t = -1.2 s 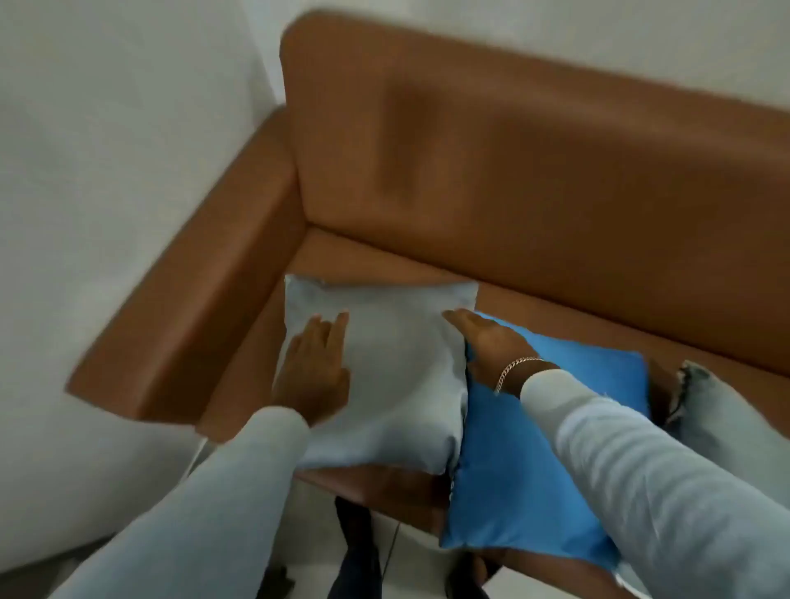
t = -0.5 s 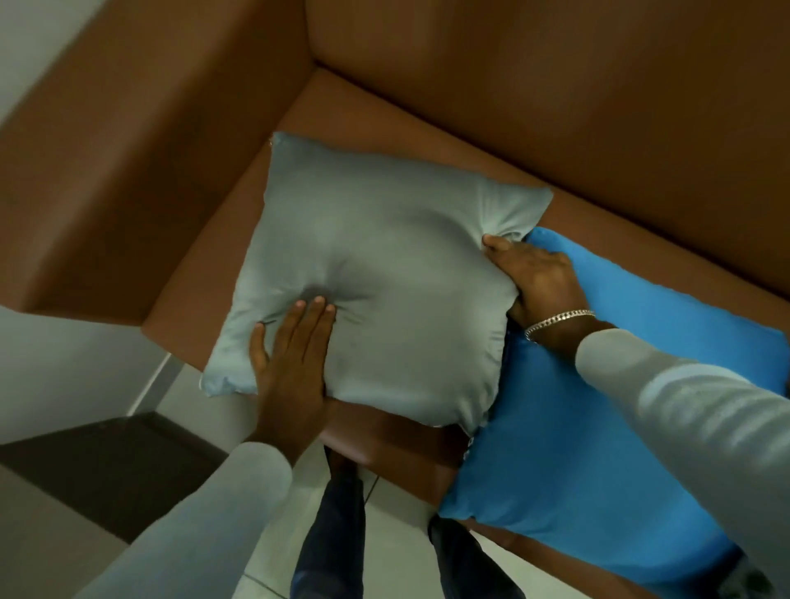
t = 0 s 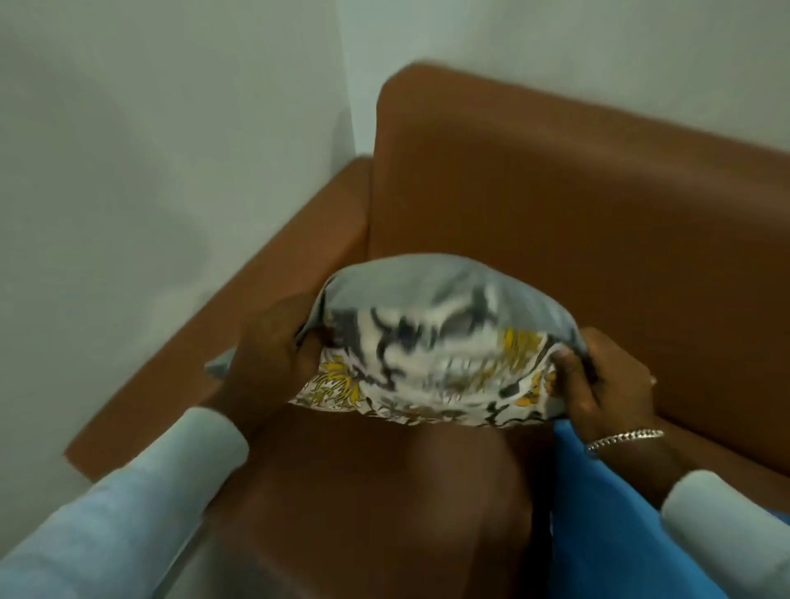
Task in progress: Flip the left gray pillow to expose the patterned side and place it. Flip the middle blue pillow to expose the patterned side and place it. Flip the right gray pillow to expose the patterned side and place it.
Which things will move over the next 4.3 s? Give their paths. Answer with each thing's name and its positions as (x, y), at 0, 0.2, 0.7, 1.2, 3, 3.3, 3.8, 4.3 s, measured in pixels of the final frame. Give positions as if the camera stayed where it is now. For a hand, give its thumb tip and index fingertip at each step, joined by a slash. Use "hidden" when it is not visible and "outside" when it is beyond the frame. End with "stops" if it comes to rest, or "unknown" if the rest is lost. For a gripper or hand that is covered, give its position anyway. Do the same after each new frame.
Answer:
cream floral pillow with gray back: (434, 346) (456, 266) (450, 260) (415, 256) stops
blue pillow with fan pattern: (620, 537) (620, 537) (620, 537) (620, 537) outside outside (721, 381) (721, 381)
left hand: (318, 320)/(322, 318) (364, 213)/(354, 230) (389, 241)/(387, 210) (607, 573)/(634, 522) (756, 324)/(755, 284) outside outside outside
right hand: (563, 346)/(561, 355) (575, 251)/(574, 281) (546, 240)/(555, 224) (713, 587)/(716, 537) outside outside outside outside

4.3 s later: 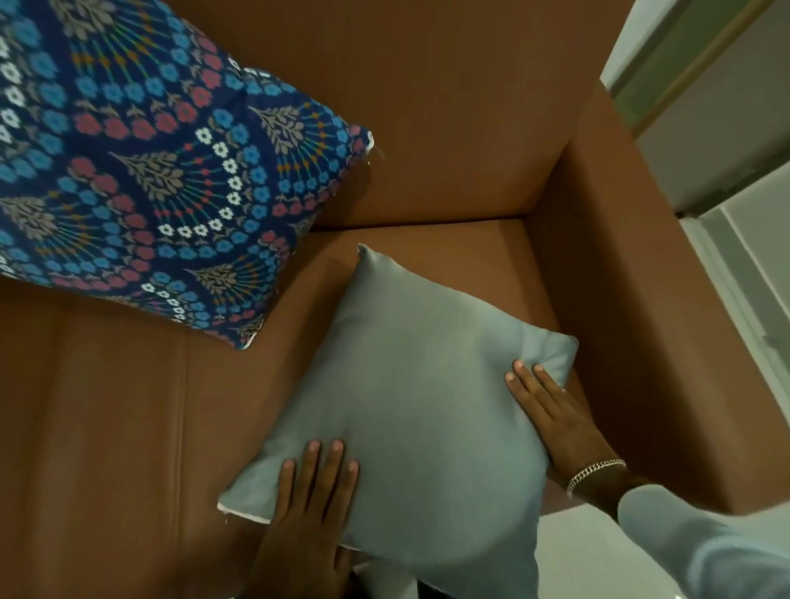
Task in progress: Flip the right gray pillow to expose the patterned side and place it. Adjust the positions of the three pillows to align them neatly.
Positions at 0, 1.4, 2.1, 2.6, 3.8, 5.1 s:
blue pillow with fan pattern: (142, 173) (142, 173) (147, 159) (121, 149) (143, 129) (143, 129)
cream floral pillow with gray back: (420, 426) (495, 153) (495, 153) (495, 153) (498, 150) (16, 171)
left hand: (356, 542)/(352, 453) (235, 154)/(238, 139) outside outside (477, 165)/(475, 92) outside
right hand: (527, 437)/(514, 376) (479, 129)/(472, 125) (295, 166)/(294, 115) (290, 136)/(292, 77) (514, 112)/(543, 60) outside

